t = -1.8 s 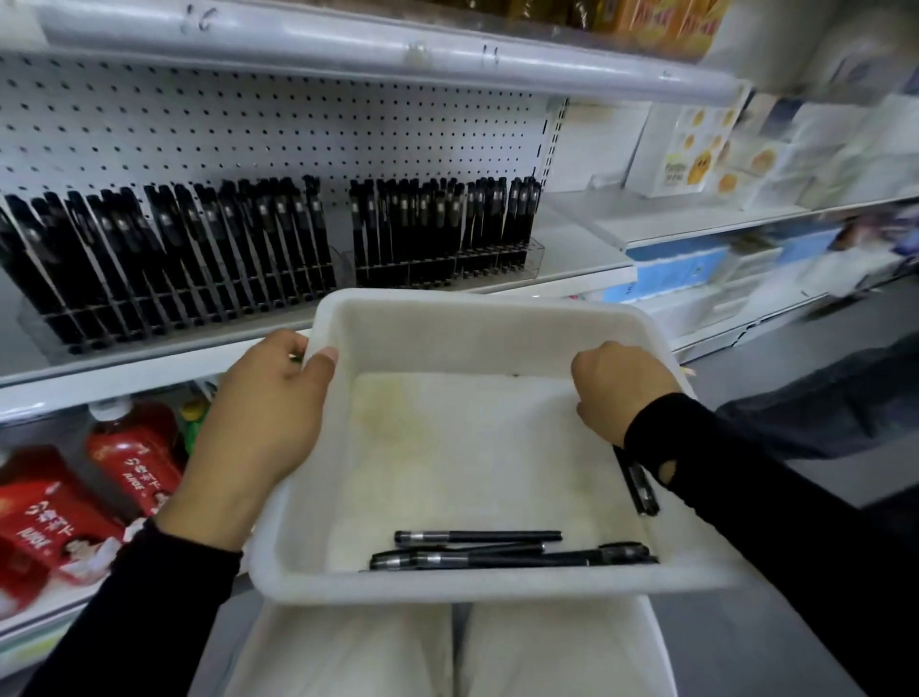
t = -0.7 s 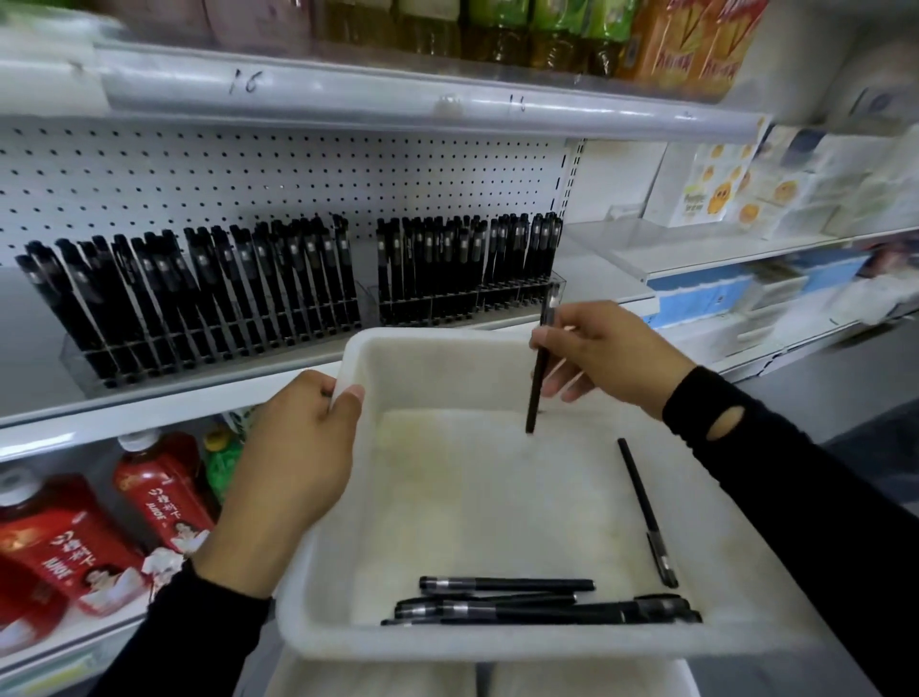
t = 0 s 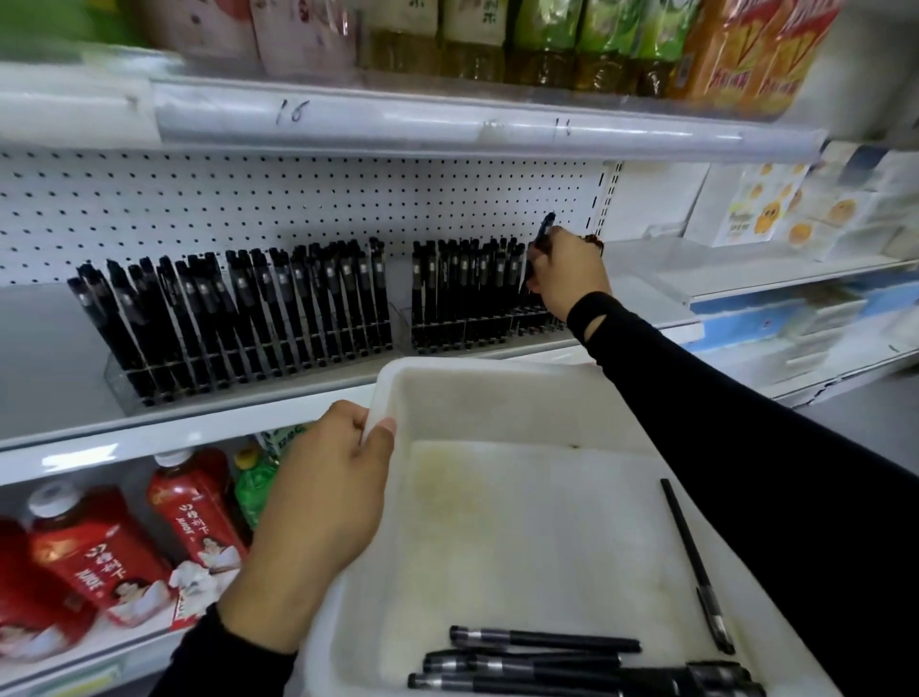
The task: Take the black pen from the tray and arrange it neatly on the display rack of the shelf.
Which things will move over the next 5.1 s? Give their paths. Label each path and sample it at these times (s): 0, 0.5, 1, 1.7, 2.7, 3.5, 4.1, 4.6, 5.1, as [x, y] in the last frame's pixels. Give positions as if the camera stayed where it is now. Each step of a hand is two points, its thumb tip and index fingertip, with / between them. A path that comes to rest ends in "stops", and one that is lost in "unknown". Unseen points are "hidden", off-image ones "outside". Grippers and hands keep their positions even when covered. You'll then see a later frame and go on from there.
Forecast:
white plastic tray: [557, 539] [553, 536] [563, 545] [557, 548] [571, 554] [570, 544] stops
black pen: [536, 253] [528, 281] hidden hidden hidden hidden hidden hidden hidden
black pen: [696, 566] [696, 566] [696, 566] [703, 609] [595, 254] [545, 252] [546, 252] [548, 274] [544, 277]
left hand: [387, 409]/[387, 433] [388, 411]/[387, 433] [387, 412]/[389, 438] [388, 412]/[388, 440] [401, 411]/[401, 433] stops
right hand: [540, 257]/[538, 256] [520, 288]/[533, 299] [585, 339]/[588, 352] [675, 538]/[663, 530] [578, 269]/[584, 283] [546, 267]/[553, 264] [539, 268]/[545, 268] [532, 296]/[548, 301] [529, 302]/[545, 312]

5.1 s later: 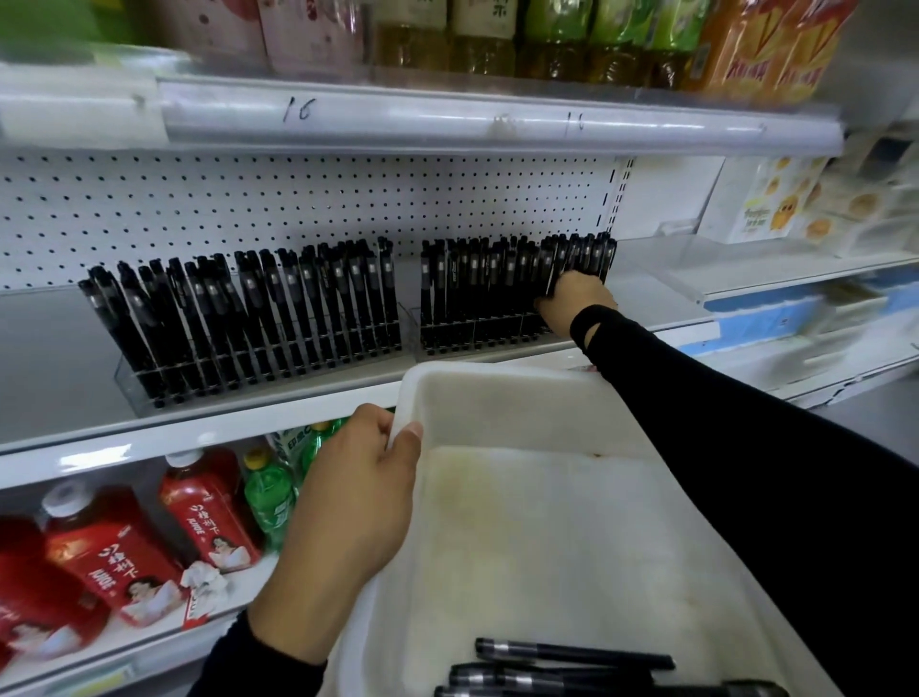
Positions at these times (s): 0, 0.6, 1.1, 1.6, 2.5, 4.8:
white plastic tray: [579, 545] [593, 554] [606, 560] [613, 570] [605, 558] hidden
black pen: [574, 654] [574, 654] [582, 680] [562, 624] [592, 355] hidden
black pen: [551, 674] [551, 674] [558, 660] [565, 646] [581, 676] hidden
right hand: [539, 301]/[556, 312] [560, 347]/[571, 358] outside/[552, 655] [528, 638]/[540, 618] [585, 337]/[576, 345] unknown

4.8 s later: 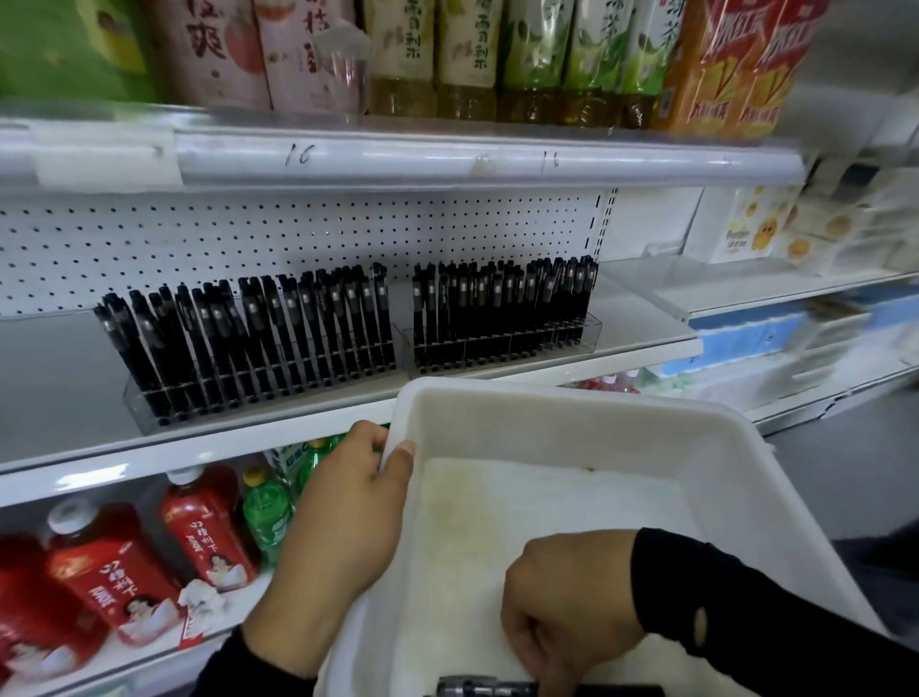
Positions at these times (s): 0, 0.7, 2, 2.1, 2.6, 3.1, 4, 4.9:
white plastic tray: hidden hidden [580, 566] [582, 563] [576, 556] [568, 544] [571, 497] [565, 496]
black pen: hidden hidden [527, 524] [538, 517] [609, 266] [570, 296] hidden hidden
black pen: [534, 690] [534, 690] [534, 690] [534, 690] [534, 690] [534, 690] [534, 690] [528, 481]

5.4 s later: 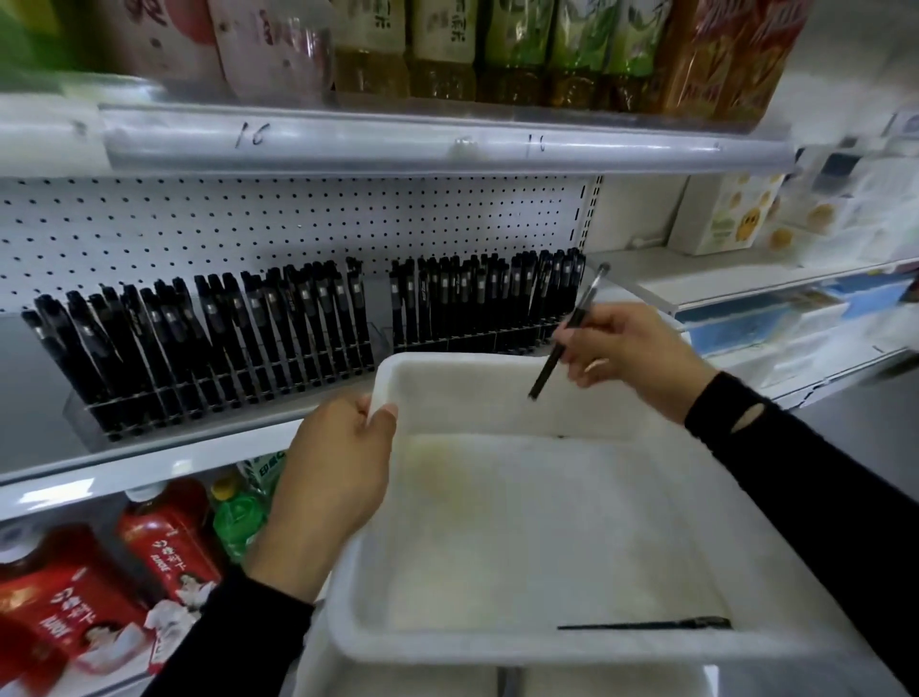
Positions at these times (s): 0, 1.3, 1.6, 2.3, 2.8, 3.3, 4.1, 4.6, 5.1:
black pen: [569, 332] [564, 271] [565, 289] hidden hidden hidden hidden hidden hidden
black pen: hidden hidden hidden hidden hidden hidden [522, 469] [520, 453] [504, 434]
black pen: hidden hidden hidden hidden hidden hidden [475, 459] [476, 490] [476, 490]
black pen: [645, 624] [645, 624] [645, 624] [645, 624] [645, 624] [625, 586] [600, 537] [588, 522] [588, 522]
right hand: [559, 339]/[561, 346] [562, 285]/[572, 291] [551, 310]/[564, 312] [536, 408]/[566, 418] [606, 613]/[582, 624] [559, 607]/[565, 610] [514, 496]/[496, 478] [523, 459]/[510, 455] [542, 430]/[550, 420]

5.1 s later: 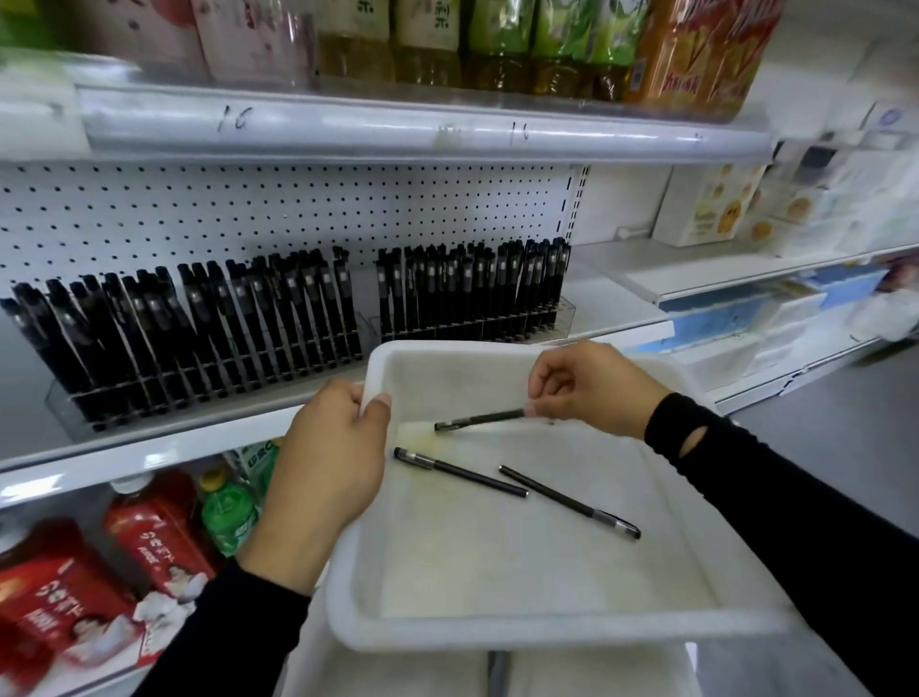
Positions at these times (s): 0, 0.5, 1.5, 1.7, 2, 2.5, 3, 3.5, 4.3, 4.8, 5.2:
black pen: [491, 418] [532, 353] [560, 259] [557, 258] [558, 276] [556, 281] hidden hidden hidden hidden hidden
black pen: [461, 473] [461, 473] [461, 473] [461, 473] [461, 473] [461, 473] [461, 473] [455, 478] [576, 254] [567, 279] [561, 283]
right hand: [528, 414]/[535, 404] [526, 397]/[526, 395] [555, 278]/[560, 286] [557, 277]/[563, 283] [559, 295]/[567, 294] [546, 298]/[560, 301] [516, 353]/[543, 361] [473, 484]/[454, 454] [570, 264]/[568, 273] [563, 291]/[569, 300] [553, 300]/[570, 307]

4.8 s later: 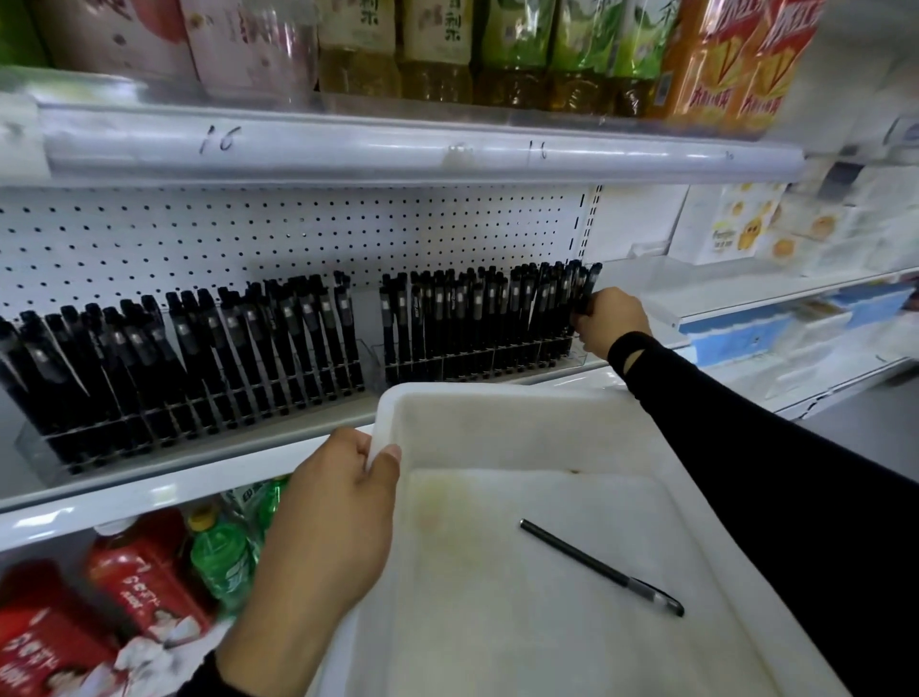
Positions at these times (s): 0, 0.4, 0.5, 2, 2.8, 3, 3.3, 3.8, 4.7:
black pen: [602, 568] [602, 568] [602, 568] [534, 417] [611, 277] [599, 282] [594, 298] [590, 307] [586, 312]
right hand: [580, 317]/[587, 327] [570, 327]/[588, 334] [578, 316]/[589, 328] [540, 452]/[541, 448] [599, 291]/[602, 293] [593, 301]/[593, 298] [587, 319]/[588, 321] [581, 320]/[598, 297] [587, 313]/[594, 321]

